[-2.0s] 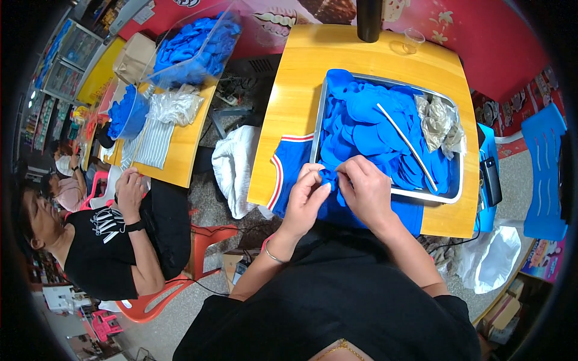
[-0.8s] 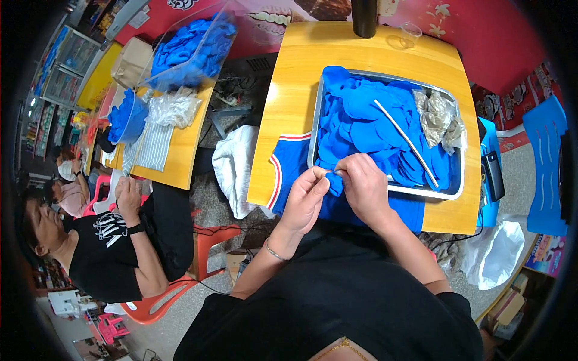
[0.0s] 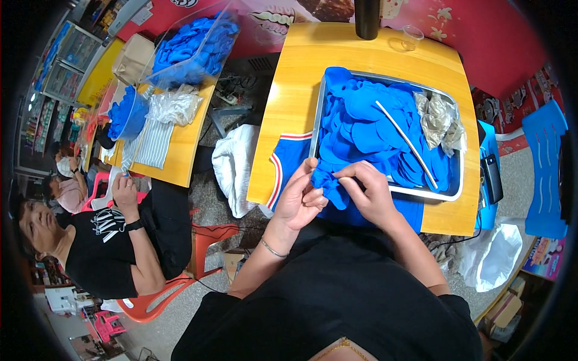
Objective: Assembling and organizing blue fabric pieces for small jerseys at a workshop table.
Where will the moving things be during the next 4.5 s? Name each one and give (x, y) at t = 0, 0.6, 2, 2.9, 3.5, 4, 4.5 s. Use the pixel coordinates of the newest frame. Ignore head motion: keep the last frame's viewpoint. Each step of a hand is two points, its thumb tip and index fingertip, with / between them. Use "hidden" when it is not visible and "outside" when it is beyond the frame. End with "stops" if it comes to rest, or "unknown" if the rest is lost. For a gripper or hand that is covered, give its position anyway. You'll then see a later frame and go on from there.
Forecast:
small blue fabric piece: (329, 184) (343, 168) (342, 179) (344, 175) (351, 180) (346, 178) (345, 181)
left hand: (312, 167)/(315, 165) (339, 183)/(330, 173) (348, 179)/(345, 171) (346, 178)/(343, 175) (348, 177)/(354, 179) (344, 177)/(338, 173) (340, 179)/(332, 174)
right hand: (345, 180)/(343, 173) (352, 170)/(353, 166) (351, 185)/(354, 178) (353, 178)/(355, 176) (360, 175)/(362, 173) (351, 180)/(355, 170) (343, 194)/(348, 182)

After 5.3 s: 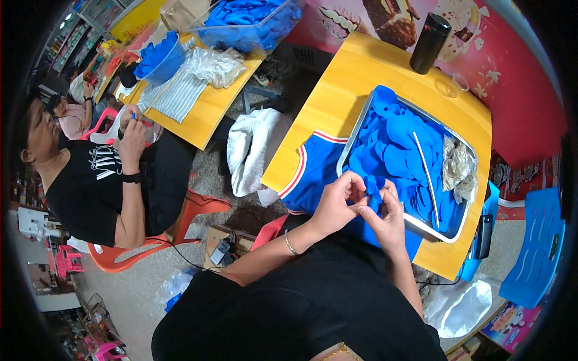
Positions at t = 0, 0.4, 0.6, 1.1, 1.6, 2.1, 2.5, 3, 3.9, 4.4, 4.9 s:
small blue fabric piece: (373, 192) (377, 184) (375, 181) (370, 185) (366, 185) (365, 189) (368, 206) (370, 202) (373, 203) (369, 202) (374, 198)
left hand: (370, 194)/(363, 186) (366, 190)/(366, 182) (365, 186)/(365, 176) (366, 192)/(367, 193) (370, 191)/(365, 177) (367, 187)/(365, 183) (361, 198)/(366, 199) (366, 198)/(372, 196) (362, 201)/(376, 193) (369, 202)/(376, 194) (366, 188)/(385, 186)
right hand: (361, 208)/(369, 200) (369, 199)/(372, 190) (369, 198)/(372, 195) (373, 190)/(378, 189) (371, 197)/(376, 195) (369, 196)/(376, 194) (375, 196)/(380, 195) (378, 191)/(381, 194) (388, 191)/(386, 192) (384, 202)/(386, 199) (393, 199)/(397, 195)

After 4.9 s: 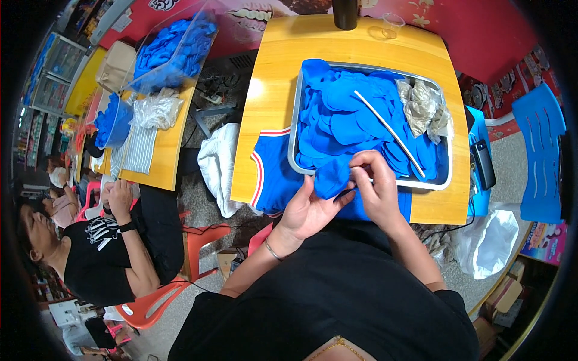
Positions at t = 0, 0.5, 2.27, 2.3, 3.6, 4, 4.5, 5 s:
small blue fabric piece: (332, 178) (334, 171) (327, 169) (326, 169) (331, 166) (349, 169) (360, 158) (360, 153)
left hand: (318, 172)/(339, 162) (329, 177)/(334, 171) (328, 177)/(328, 159) (327, 176)/(326, 158) (325, 167)/(331, 157) (338, 167)/(344, 168) (347, 161)/(356, 151) (353, 160)/(357, 149)
right hand: (353, 171)/(357, 165) (345, 174)/(353, 157) (345, 172)/(347, 163) (345, 172)/(347, 162) (351, 167)/(339, 160) (366, 166)/(358, 162) (378, 156)/(374, 148) (377, 160)/(383, 155)

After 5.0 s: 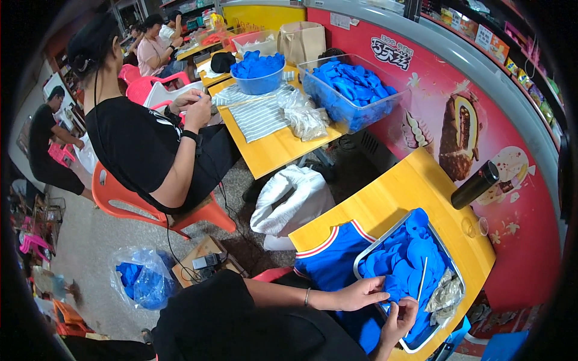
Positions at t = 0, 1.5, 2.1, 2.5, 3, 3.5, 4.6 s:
small blue fabric piece: (395, 291) (390, 276) (382, 262) (367, 258) (377, 261) (384, 263) (382, 279)
thin wooden stick: (422, 282) (422, 282) (420, 281) (427, 278) (405, 282) (417, 290) (384, 299)
left hand: (391, 292)/(397, 288) (383, 254)/(391, 253) (385, 252)/(397, 246) (373, 245)/(378, 238) (389, 253)/(396, 255) (393, 255)/(398, 253) (389, 275)/(396, 269)
right hand: (396, 302)/(403, 303) (389, 293)/(395, 296) (419, 294)/(428, 288) (426, 294)/(430, 287) (414, 298)/(414, 290) (419, 310)/(421, 301) (386, 309)/(391, 298)

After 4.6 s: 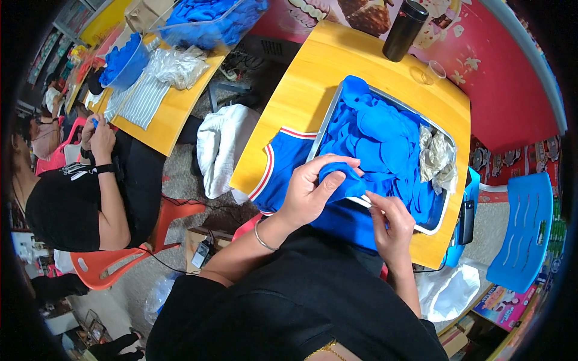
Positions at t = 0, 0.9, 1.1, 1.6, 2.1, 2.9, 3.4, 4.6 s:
small blue fabric piece: (343, 181) (339, 187) (336, 187) (333, 181) (335, 184) (334, 190) (329, 184) (302, 182)
thin wooden stick: (366, 199) (359, 206) (356, 207) (357, 198) (353, 208) (356, 204) (353, 206) (494, 260)
left hand: (347, 174)/(355, 159) (332, 176)/(355, 161) (329, 178)/(352, 160) (323, 171)/(348, 155) (309, 171)/(347, 146) (342, 182)/(353, 164) (334, 178)/(345, 152) (308, 165)/(320, 158)
right hand: (375, 207)/(373, 193) (364, 211)/(361, 200) (358, 212)/(354, 201) (367, 207)/(364, 191) (356, 215)/(349, 204) (361, 210)/(356, 198) (359, 213)/(351, 205) (492, 256)/(496, 251)

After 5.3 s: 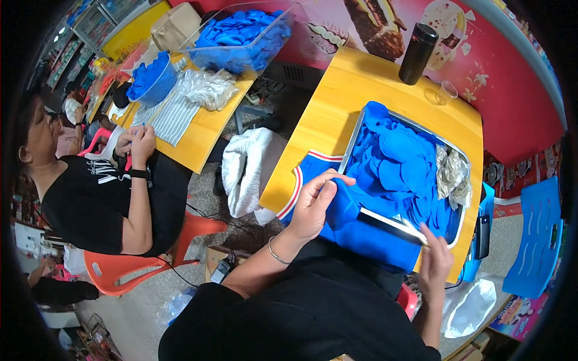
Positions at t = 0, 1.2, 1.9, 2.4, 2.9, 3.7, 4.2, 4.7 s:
small blue fabric piece: (342, 204) (358, 208) (357, 204) (363, 210) (365, 221) (355, 206) (351, 199) (363, 203)
thin wooden stick: (397, 225) (371, 226) (375, 210) (381, 227) (372, 228) (370, 219) (369, 215) (377, 217)
left hand: (337, 182)/(352, 180) (344, 186)/(368, 175) (361, 173)/(379, 184) (365, 181)/(380, 185) (362, 202)/(376, 189) (369, 208)/(378, 192) (371, 201)/(378, 187) (363, 201)/(377, 186)
right hand: (431, 245)/(431, 225) (376, 230)/(363, 223) (390, 222)/(383, 209) (386, 235)/(380, 225) (375, 233)/(366, 227) (375, 224)/(363, 217) (373, 219)/(368, 213) (378, 218)/(379, 217)

